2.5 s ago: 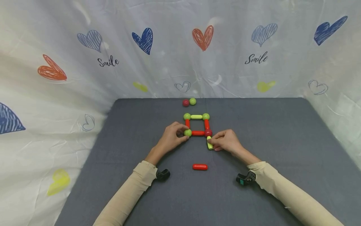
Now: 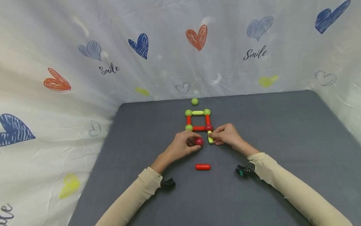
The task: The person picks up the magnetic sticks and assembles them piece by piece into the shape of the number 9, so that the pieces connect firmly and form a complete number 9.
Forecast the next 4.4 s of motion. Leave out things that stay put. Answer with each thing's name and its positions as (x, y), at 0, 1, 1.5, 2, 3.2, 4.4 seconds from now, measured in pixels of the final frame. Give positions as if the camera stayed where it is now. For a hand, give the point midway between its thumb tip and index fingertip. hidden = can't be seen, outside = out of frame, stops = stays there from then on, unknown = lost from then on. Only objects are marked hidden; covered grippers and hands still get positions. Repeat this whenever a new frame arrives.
red magnetic ball: (199, 142) (210, 144) stops
red magnetic stick: (203, 167) (203, 167) (203, 167) (203, 167) (197, 146) (200, 143)
left hand: (199, 143) (209, 145) (208, 145) (203, 146) (199, 147) (192, 103)
right hand: (208, 136) (208, 133) (210, 141) stops

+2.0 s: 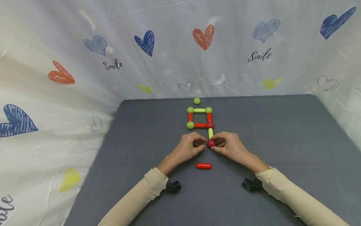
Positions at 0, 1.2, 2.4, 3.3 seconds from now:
red magnetic stick: (204, 166) (199, 146) (202, 143) (202, 143)
left hand: (205, 145) (201, 146) (195, 103) (192, 100)

